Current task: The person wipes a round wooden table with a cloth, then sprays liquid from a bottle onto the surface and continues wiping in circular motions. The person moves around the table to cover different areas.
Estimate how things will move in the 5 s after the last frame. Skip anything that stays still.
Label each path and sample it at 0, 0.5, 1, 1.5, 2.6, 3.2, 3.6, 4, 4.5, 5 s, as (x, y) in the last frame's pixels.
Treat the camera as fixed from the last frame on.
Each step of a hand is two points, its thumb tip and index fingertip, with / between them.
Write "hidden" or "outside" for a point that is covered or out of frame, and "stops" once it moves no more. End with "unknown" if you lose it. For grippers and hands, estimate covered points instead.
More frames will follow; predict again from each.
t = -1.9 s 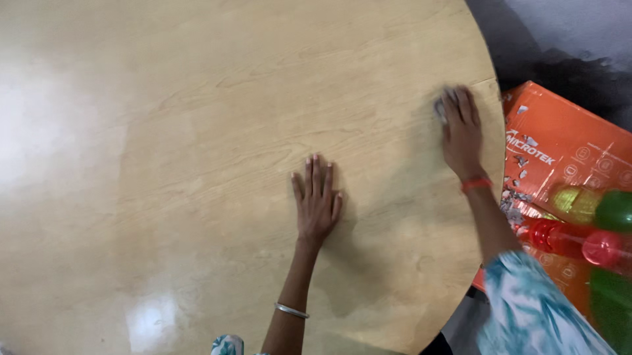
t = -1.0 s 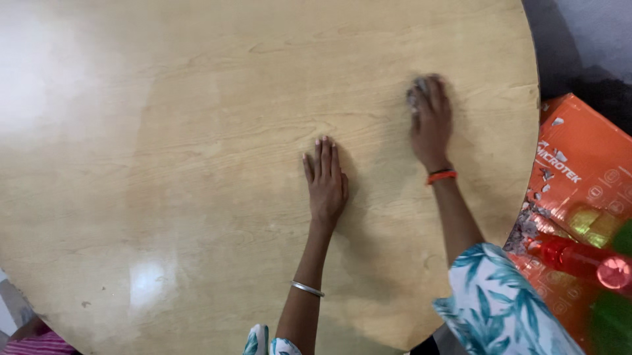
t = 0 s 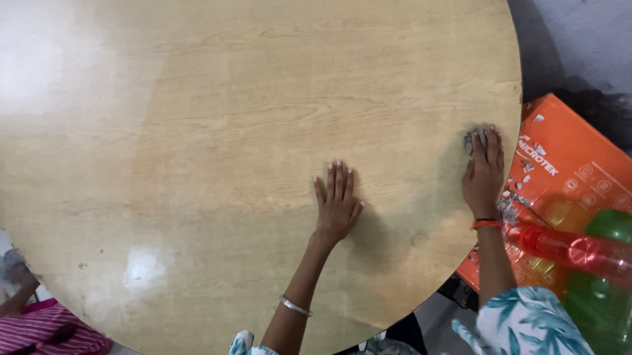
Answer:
grey wiping cloth: (478, 140) (357, 235) (408, 127) (408, 127) (408, 127) (408, 127) (408, 127) (408, 127) (408, 127) hidden
red spray bottle: (565, 249) (565, 249) (565, 249) (497, 336) (433, 336) (257, 275) (151, 244) (63, 198) outside outside
left hand: (364, 201)/(348, 170) (349, 220)/(336, 193) (417, 297)/(418, 264) (478, 336)/(499, 309) (422, 282)/(434, 286) (265, 214)/(293, 227) (169, 180)/(210, 198) (67, 130)/(130, 148) outside outside
right hand: (468, 161)/(469, 134) (361, 236)/(353, 212) (442, 342)/(466, 327) (500, 328)/(535, 325) (460, 350)/(480, 338) (231, 247)/(245, 222) (102, 203)/(106, 176) outside outside outside

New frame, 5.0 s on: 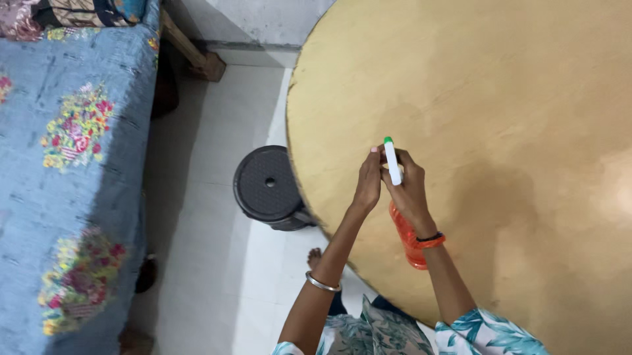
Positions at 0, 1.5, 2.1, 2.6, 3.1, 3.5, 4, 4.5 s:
red spray bottle: (405, 219) (373, 93) (384, 121) (365, 132) (370, 152) (381, 159) (334, 191) (359, 178)
left hand: (375, 150)/(391, 147) (331, 53)/(335, 59) (347, 63)/(348, 64) (324, 77)/(325, 76) (331, 92)/(327, 88) (360, 113)/(362, 109) (307, 130)/(302, 122) (361, 156)/(356, 146)
right hand: (386, 169)/(387, 151) (377, 26)/(372, 38) (426, 61)/(415, 68) (364, 72)/(358, 80) (397, 90)/(390, 96) (429, 105)/(416, 112) (344, 126)/(339, 134) (392, 120)/(386, 128)

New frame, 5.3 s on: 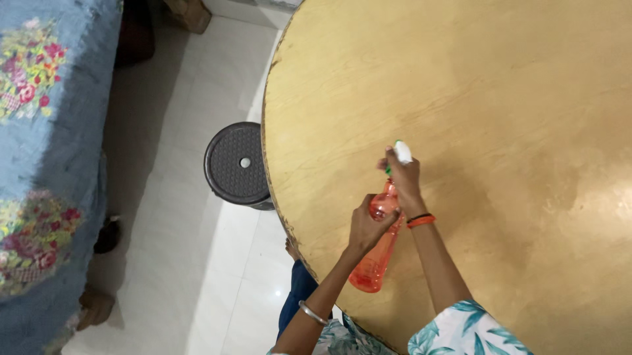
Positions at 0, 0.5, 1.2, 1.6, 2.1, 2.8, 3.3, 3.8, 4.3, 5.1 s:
red spray bottle: (381, 229) (376, 233) (399, 264) (410, 271) (385, 290) (425, 316) outside outside outside outside
left hand: (398, 210)/(383, 197) (377, 208)/(363, 198) (351, 191)/(348, 176) (350, 213)/(352, 198) (309, 227)/(312, 213) (358, 258)/(338, 235) (371, 308)/(343, 289) (393, 320)/(363, 302) (397, 347)/(370, 324) outside/(436, 346)
right hand: (388, 147)/(386, 151) (339, 159)/(343, 160) (401, 181)/(395, 185) (431, 191)/(423, 192) (352, 212)/(347, 207) (417, 228)/(412, 225) (425, 283)/(416, 273) (420, 329)/(413, 318) (438, 349)/(433, 337) outside

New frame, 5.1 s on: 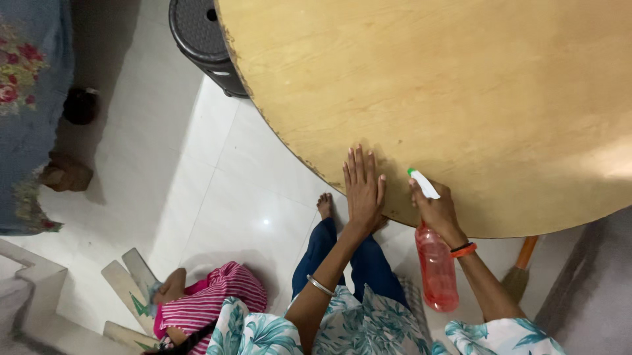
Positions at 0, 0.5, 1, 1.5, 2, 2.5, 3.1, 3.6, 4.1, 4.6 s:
red spray bottle: (434, 256) (531, 275) (579, 281) (614, 283) outside outside outside outside outside outside
left hand: (382, 176)/(370, 152) (437, 195)/(428, 172) (454, 192)/(444, 169) (487, 193)/(481, 167) (513, 208)/(508, 183) (596, 254)/(594, 227) outside outside outside outside
right hand: (410, 181)/(409, 188) (473, 198)/(466, 188) (483, 189)/(475, 198) (529, 192)/(516, 201) (587, 211)/(579, 216) outside outside outside outside outside

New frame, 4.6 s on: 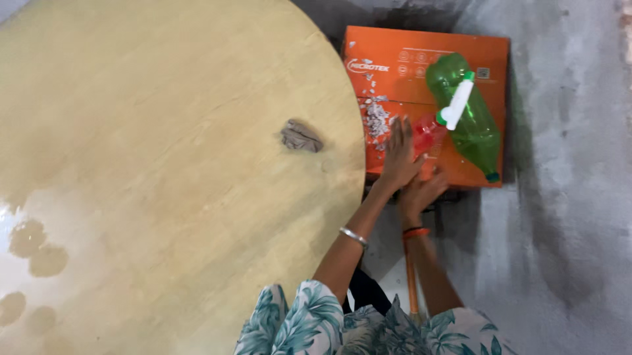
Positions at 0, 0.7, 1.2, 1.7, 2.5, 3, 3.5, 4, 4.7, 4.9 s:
grey wiping cloth: (301, 137) (305, 120) (296, 135) (275, 127) (259, 192) (227, 252) (192, 272) (139, 260) (94, 256) (111, 283)
left hand: (422, 153)/(402, 119) (314, 150)/(303, 135) (295, 137)/(293, 135) (261, 153)/(266, 142) (205, 214)/(200, 192) (119, 271)/(108, 251) (76, 275)/(65, 257) (55, 264)/(48, 244) (28, 259)/(40, 246) (16, 257)/(20, 237)
right hand: (418, 161)/(437, 156) (319, 140)/(314, 124) (290, 167)/(291, 156) (255, 135)/(271, 121) (258, 209)/(245, 184) (215, 277)/(205, 255) (163, 284)/(171, 271) (115, 281)/(107, 269) (66, 282)/(62, 265) (80, 300)/(76, 281)

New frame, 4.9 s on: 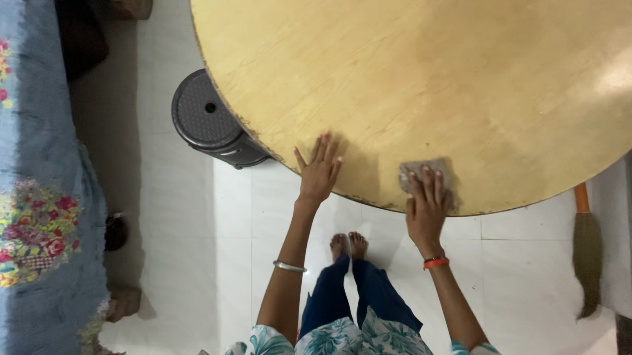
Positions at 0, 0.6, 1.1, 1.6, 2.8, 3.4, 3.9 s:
grey wiping cloth: (427, 180) (278, 119) (378, 100) (282, 94) (571, 128) (514, 126) (471, 45)
left hand: (336, 158)/(331, 142) (250, 133)/(257, 127) (253, 101)/(235, 83) (254, 97)/(240, 79) (426, 104)/(429, 86) (422, 99)/(431, 87) (381, 87)/(389, 66)
right hand: (407, 195)/(408, 172) (270, 144)/(259, 122) (358, 110)/(364, 87) (276, 116)/(272, 94) (543, 133)/(566, 120) (496, 136)/(503, 119) (448, 59)/(461, 34)

